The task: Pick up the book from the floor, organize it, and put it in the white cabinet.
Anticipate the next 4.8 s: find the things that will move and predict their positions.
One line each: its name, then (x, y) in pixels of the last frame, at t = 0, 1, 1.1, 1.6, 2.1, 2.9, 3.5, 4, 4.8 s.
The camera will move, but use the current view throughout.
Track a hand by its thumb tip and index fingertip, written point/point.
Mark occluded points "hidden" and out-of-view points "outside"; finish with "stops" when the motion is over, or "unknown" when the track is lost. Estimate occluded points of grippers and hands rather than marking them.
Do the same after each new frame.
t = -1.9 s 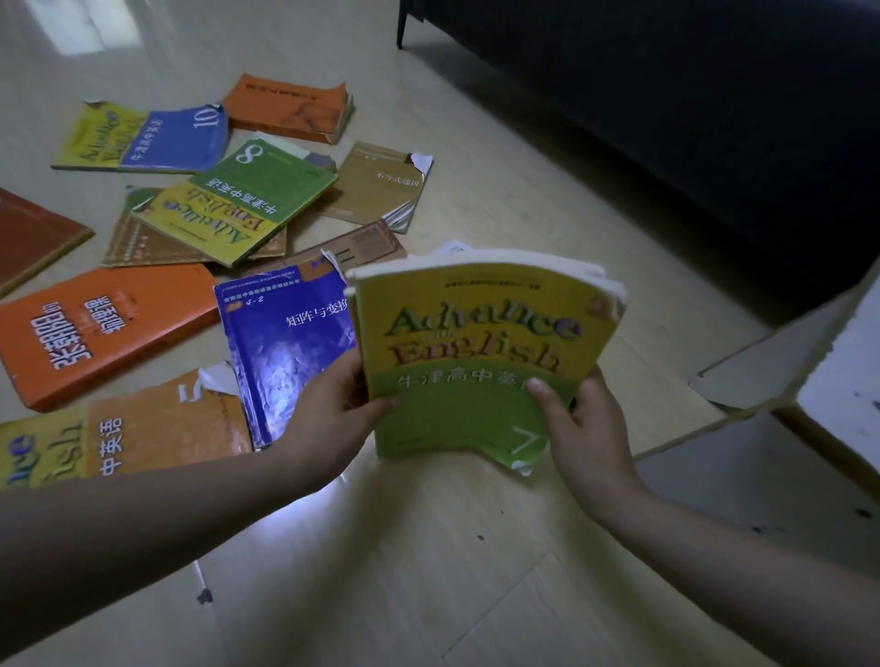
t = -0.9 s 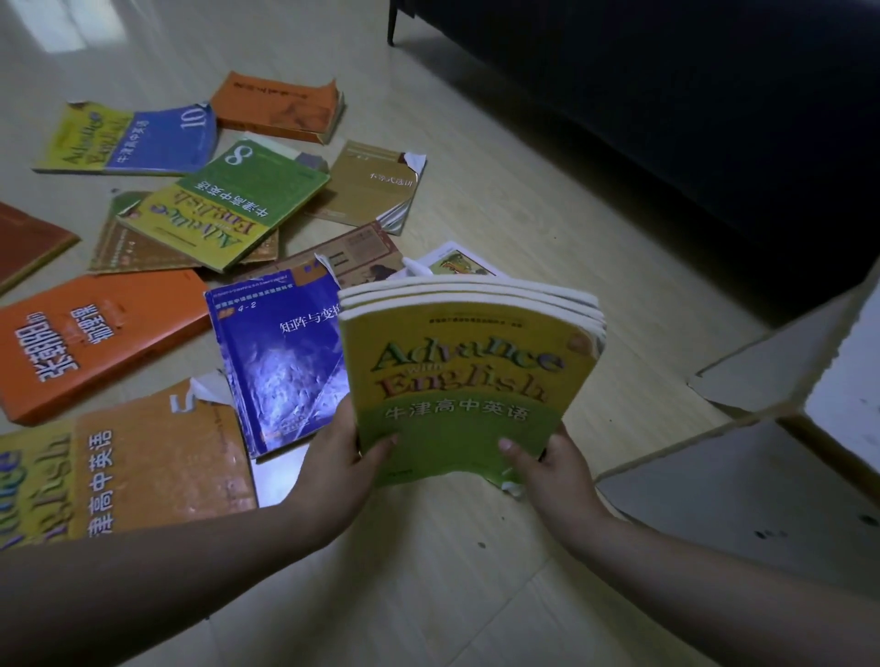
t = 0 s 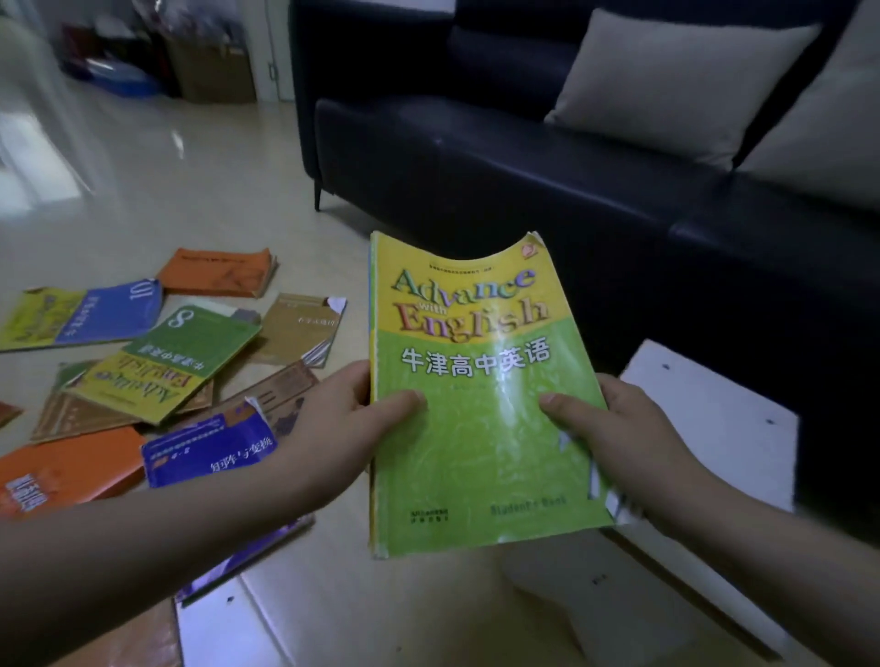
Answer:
stack of green and yellow English textbooks (7 on the cover): (481, 399) outside outside outside outside outside outside outside outside
left hand: (417, 399)/(424, 377) outside outside outside outside outside outside outside outside
right hand: (545, 387)/(545, 406) outside outside outside outside outside outside outside outside

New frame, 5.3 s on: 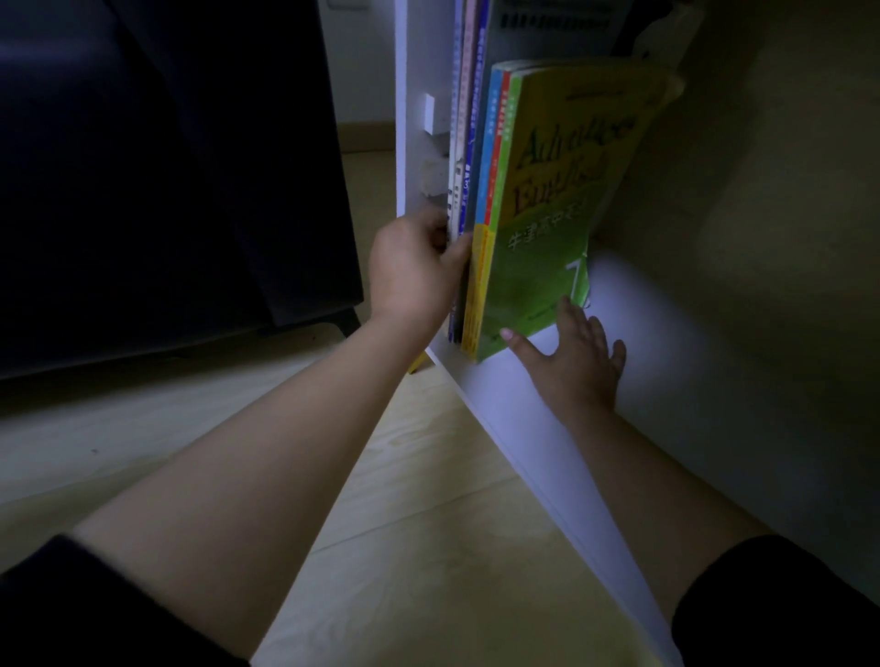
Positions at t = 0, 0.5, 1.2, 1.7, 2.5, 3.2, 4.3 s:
left hand: (470, 226)/(461, 239) (470, 252)/(466, 239) (483, 274)/(442, 245) (335, 338)/(308, 302) unknown
right hand: (507, 330)/(566, 295) (506, 326)/(567, 292) (524, 334)/(571, 307) (458, 362)/(474, 330) unknown

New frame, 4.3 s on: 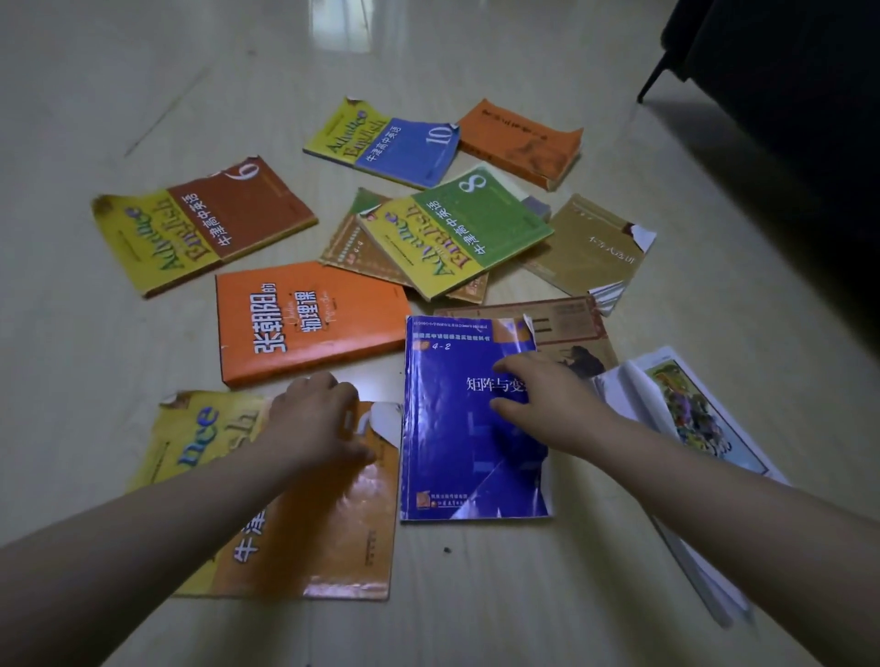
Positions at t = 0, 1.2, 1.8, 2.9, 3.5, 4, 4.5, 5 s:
orange and yellow English textbook 5: (275, 506) (277, 541) (281, 554) (284, 437) stops
green and yellow English textbook 8: (454, 231) (464, 243) (436, 377) (354, 559) stops
red-brown and yellow English textbook 6: (204, 223) (204, 223) (204, 223) (204, 223) (204, 223) (211, 211) (209, 194) (203, 167)
blue and yellow English textbook 10: (382, 143) (382, 143) (382, 143) (382, 143) (382, 143) (396, 152) (400, 149) (356, 184)
left hand: (380, 448)/(359, 398) (325, 393)/(305, 405) (304, 396)/(309, 430) (196, 401)/(192, 384) (238, 278)/(237, 270) (282, 234)/(246, 224) (269, 210)/(254, 221) (259, 219)/(244, 233)
right hand: (488, 393)/(492, 357) (432, 299)/(443, 296) (419, 512)/(415, 481) (327, 391)/(328, 348) (393, 224)/(399, 214) (410, 184)/(433, 176) (425, 164)/(437, 183) (405, 150)/(417, 166)

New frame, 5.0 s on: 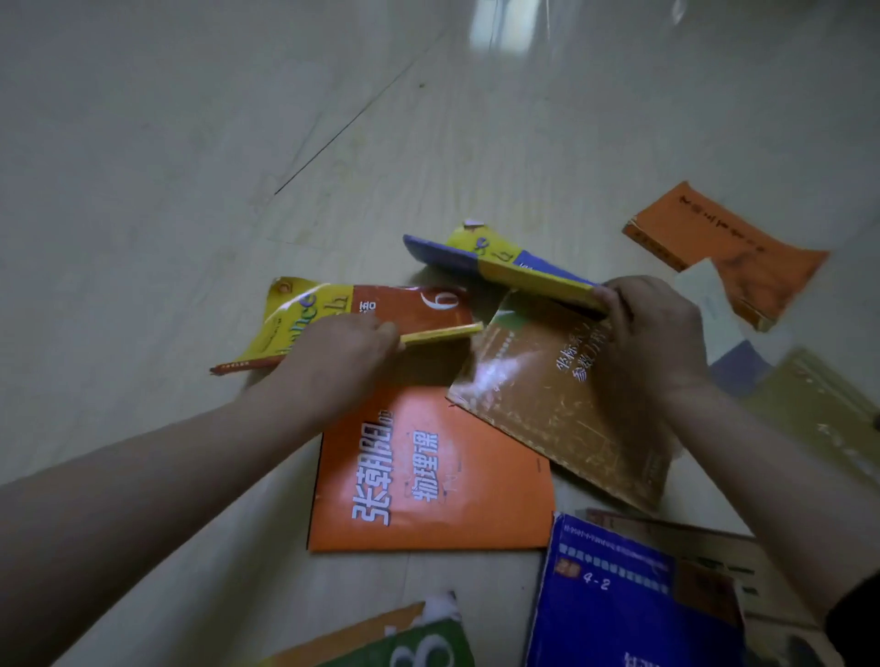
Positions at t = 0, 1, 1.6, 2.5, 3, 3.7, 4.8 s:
green and yellow English textbook 8: (406, 651) (406, 651) (406, 651) (406, 651) outside hidden hidden
blue and yellow English textbook 10: (506, 268) (526, 594) outside outside outside outside outside
brown math textbook with a green corner: (571, 392) (616, 543) (582, 631) stops
left hand: (397, 348)/(375, 355) outside outside/(246, 621) outside outside outside outside
right hand: (604, 285)/(608, 299) outside outside outside outside outside/(365, 664) outside

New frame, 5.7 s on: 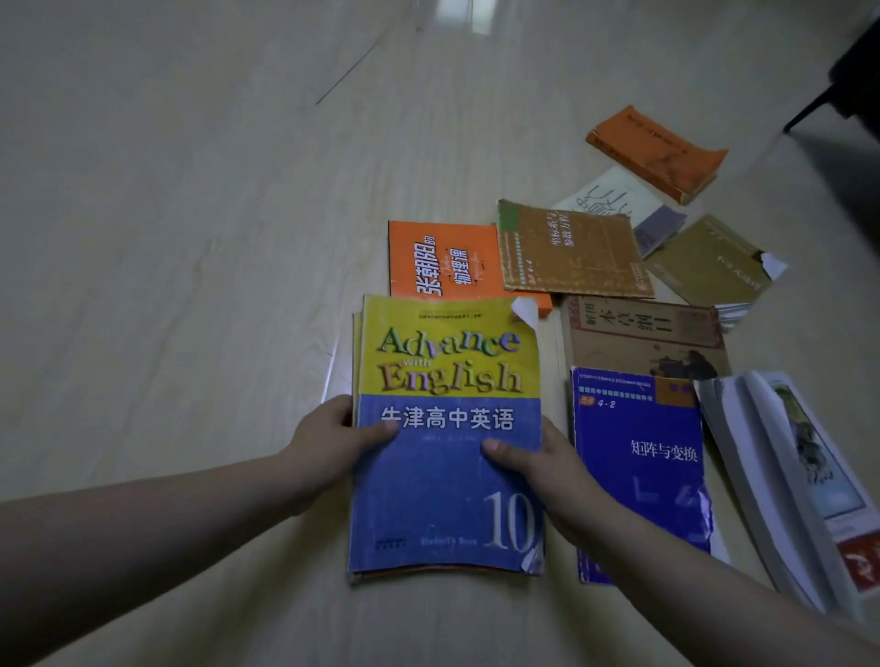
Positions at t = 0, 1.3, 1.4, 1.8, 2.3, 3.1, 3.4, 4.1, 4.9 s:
blue and yellow English textbook 10: (447, 433) (505, 296) (502, 284) (632, 347) outside hidden hidden hidden hidden
left hand: (397, 421)/(388, 415) (445, 307)/(426, 290) (443, 307)/(423, 295) (541, 316)/(538, 326) outside unknown
right hand: (485, 438)/(491, 414) (527, 331)/(533, 313) (530, 325)/(533, 314) (667, 350)/(647, 352) outside unknown

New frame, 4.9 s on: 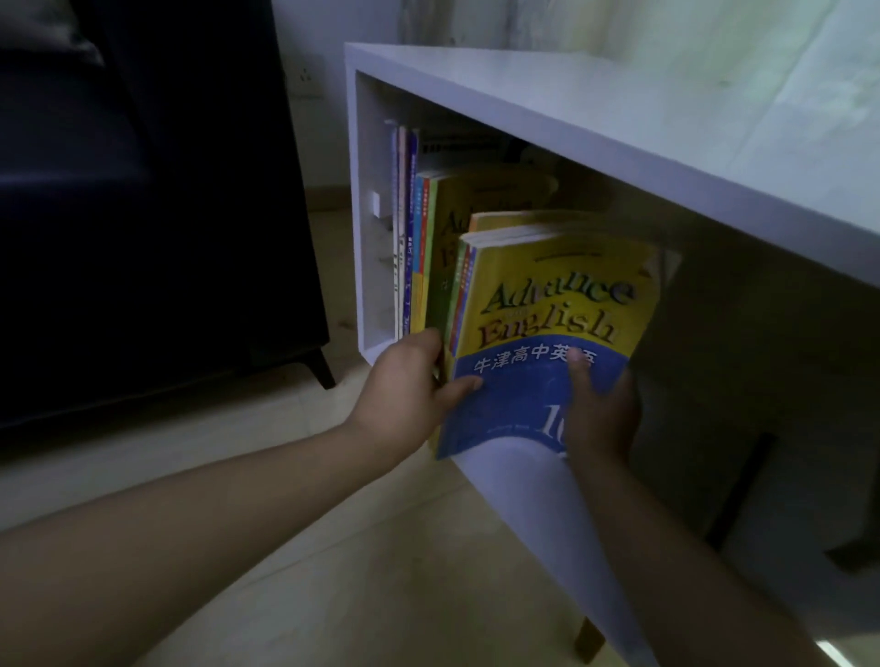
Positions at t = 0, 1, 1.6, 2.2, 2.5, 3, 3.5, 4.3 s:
blue and yellow English textbook 10: (543, 344) (545, 348) (523, 300) (497, 282) (493, 281) (495, 282) (487, 277) hidden
left hand: (477, 375)/(445, 365) (461, 392)/(457, 364) (458, 352)/(448, 331) (454, 326)/(427, 332) (446, 323)/(415, 341) (437, 339)/(411, 346) (325, 404)/(317, 378) unknown
right hand: (575, 346)/(632, 339) (499, 425)/(559, 405) (472, 385)/(535, 348) (471, 369)/(517, 338) (466, 369)/(516, 337) (482, 371)/(515, 349) (402, 397)/(414, 363) unknown

